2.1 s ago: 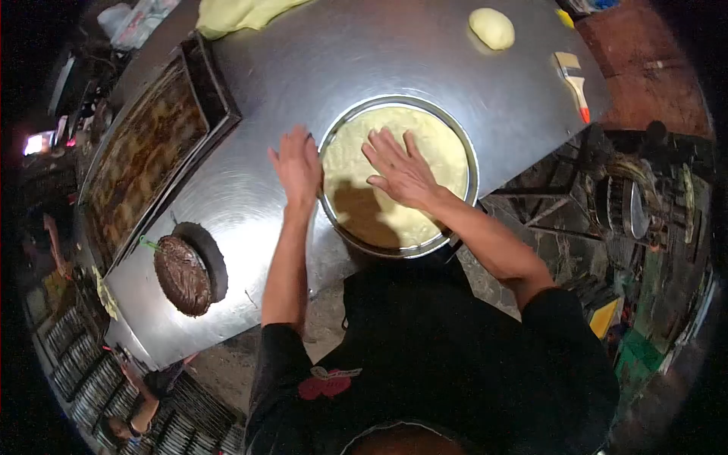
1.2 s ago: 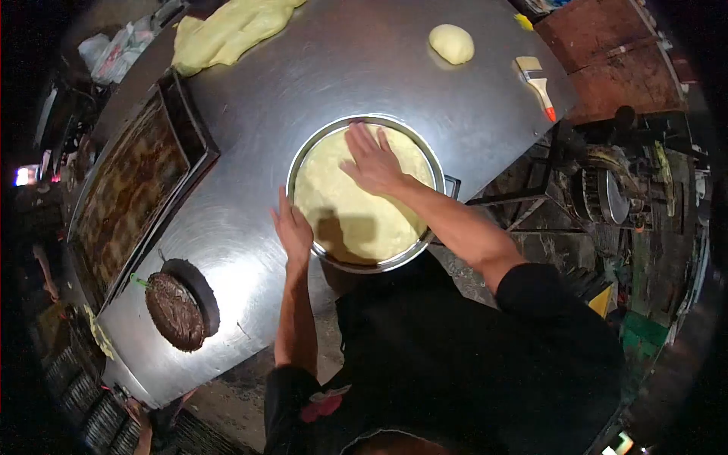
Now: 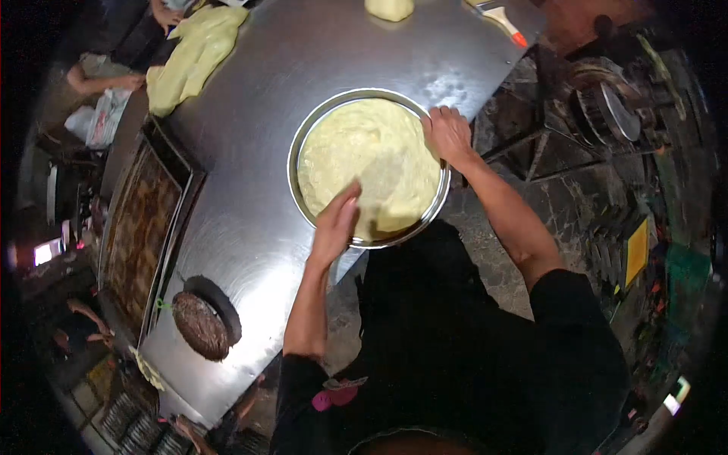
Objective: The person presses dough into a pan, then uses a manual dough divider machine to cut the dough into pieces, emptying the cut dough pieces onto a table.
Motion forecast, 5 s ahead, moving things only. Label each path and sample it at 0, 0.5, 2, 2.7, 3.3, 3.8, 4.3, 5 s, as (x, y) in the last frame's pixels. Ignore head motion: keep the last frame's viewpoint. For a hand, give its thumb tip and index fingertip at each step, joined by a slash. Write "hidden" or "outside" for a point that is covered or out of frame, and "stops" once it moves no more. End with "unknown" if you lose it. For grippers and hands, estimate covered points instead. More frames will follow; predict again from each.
round metal pan with handle: (369, 167) (493, 182) (603, 130) stops
batch of pale yellow dough: (369, 167) (499, 184) hidden hidden hidden hidden hidden hidden
long metal dough divider lever: hidden hidden (642, 42) (617, 137) (610, 154) (607, 139) (616, 140) (648, 40)
left hand: (359, 206)/(365, 196) (467, 215)/(463, 201) unknown
right hand: (426, 123)/(433, 119) (527, 232)/(523, 232) unknown

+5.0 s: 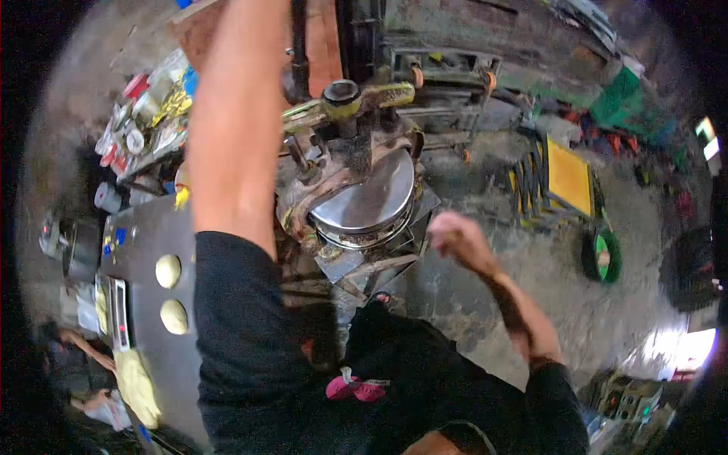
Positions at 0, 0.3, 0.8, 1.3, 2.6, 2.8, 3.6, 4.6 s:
round metal pan with handle: (366, 225) (370, 227) (405, 274) (500, 422) hidden hidden hidden hidden
batch of pale yellow dough: hidden hidden (400, 275) (495, 409) hidden hidden hidden hidden
long metal dough divider lever: (301, 71) (264, 23) (263, 9) hidden hidden hidden hidden hidden

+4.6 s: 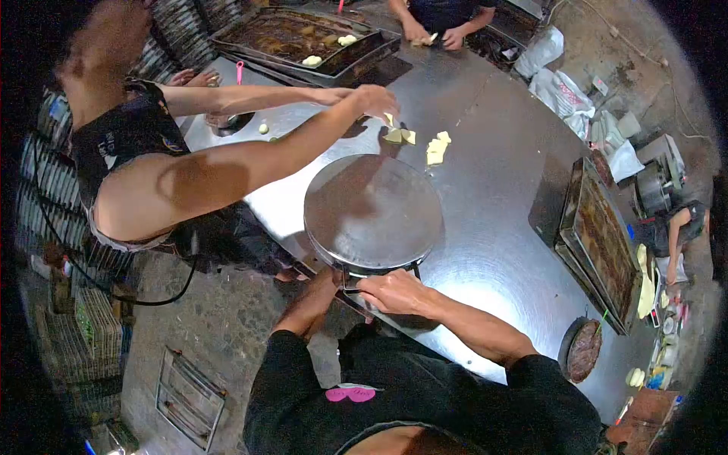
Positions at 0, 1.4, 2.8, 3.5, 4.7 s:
round metal pan with handle: (373, 213) (367, 130) (372, 114) (483, 113) (562, 422)
batch of pale yellow dough: hidden (384, 194) (371, 198) (382, 192) (404, 167)
left hand: (353, 258)/(357, 260) (399, 192)/(395, 178) (410, 142)/(403, 133) (390, 194)/(382, 191) (571, 401)/(578, 392)
right hand: (363, 298)/(367, 291) (407, 136)/(416, 126) (400, 138)/(409, 128) (533, 124)/(533, 127) (540, 454)/(537, 453)

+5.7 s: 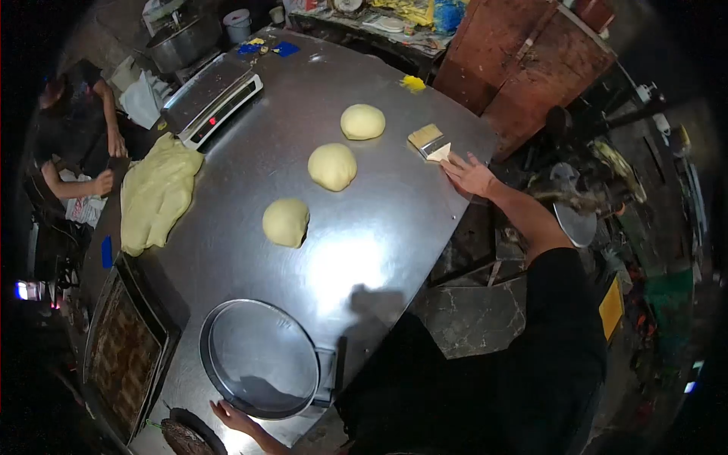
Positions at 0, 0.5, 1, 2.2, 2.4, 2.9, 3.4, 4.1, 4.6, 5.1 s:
round metal pan with handle: (260, 358) (255, 362) (284, 349) (275, 368) (269, 368) (249, 379) (240, 393) stops
pastry brush with orange tip: (436, 148) (417, 120) (214, 420) (212, 411) (236, 408) (271, 260) (378, 156) (415, 186) stops
pale yellow dough portion: (286, 222) (286, 222) (286, 222) (286, 222) (286, 222) (286, 222) (269, 265) (337, 303) (359, 310) (355, 303)
left hand: (218, 401)/(209, 400) (239, 403)/(231, 405) (230, 389)/(223, 384) (221, 402)/(214, 396) (221, 405)/(214, 400) (216, 418)/(206, 415) (269, 267)/(254, 252) (332, 332)/(328, 323) (339, 323)/(324, 315) (371, 303)/(355, 273)
right hand: (458, 178)/(449, 168) (423, 132)/(419, 129) (258, 388)/(251, 386) (234, 393)/(231, 391) (262, 396)/(255, 394) (285, 268)/(282, 266) (379, 173)/(380, 167) (334, 280)/(327, 258) (352, 306)/(353, 294) (324, 299)/(311, 276)

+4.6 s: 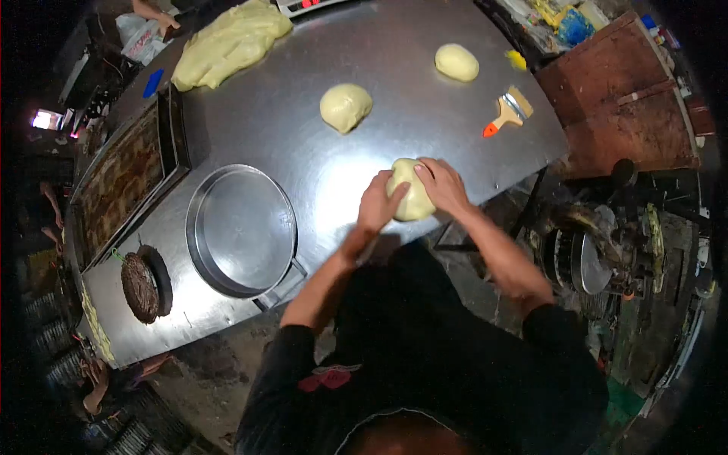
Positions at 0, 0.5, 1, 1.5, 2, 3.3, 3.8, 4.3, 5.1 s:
pale yellow dough portion: (412, 189) (408, 184) (417, 168) (406, 172) (414, 171) (405, 170) (406, 173) (400, 173) (400, 173)
left hand: (399, 181)/(384, 170) (433, 182)/(430, 148) (417, 166)/(405, 139) (433, 218)/(426, 185) (440, 240)/(439, 206) (388, 192)/(387, 160) (406, 181)/(401, 158) (407, 202)/(411, 176) (376, 164)/(378, 160)
right hand: (420, 170)/(422, 164) (385, 161)/(382, 136) (407, 165)/(400, 138) (417, 177)/(412, 154) (356, 164)/(366, 134) (429, 161)/(421, 141) (412, 162)/(409, 147) (433, 175)/(427, 153) (416, 168)/(411, 153)

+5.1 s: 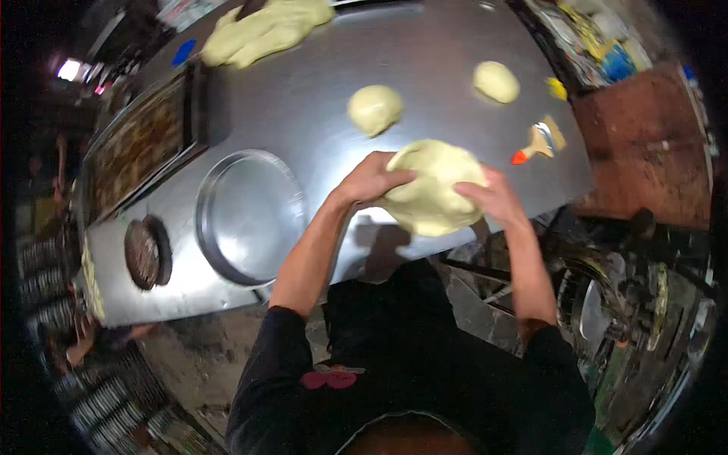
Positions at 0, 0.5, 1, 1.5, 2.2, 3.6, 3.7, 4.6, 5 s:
round metal pan with handle: (250, 217) (250, 217) (250, 217) (282, 247) (296, 246) (295, 248) (292, 254) (294, 259) (296, 260)
pale yellow dough portion: (433, 187) (210, 234) (244, 231) (269, 244) (284, 245) (286, 245) (284, 251) (279, 260) (286, 259)
left hand: (413, 175)/(415, 170) (186, 227)/(198, 214) (265, 268)/(250, 244) (267, 243)/(251, 214) (278, 237)/(270, 209) (276, 234)/(260, 206) (273, 242)/(255, 217) (271, 240)/(267, 216) (284, 236)/(277, 208)
right hand: (454, 186)/(450, 169) (222, 213)/(229, 199) (226, 214)/(229, 205) (252, 211)/(263, 192) (272, 213)/(282, 196) (287, 225)/(291, 196) (284, 228)/(285, 200) (281, 222)/(288, 203) (289, 240)/(301, 212)

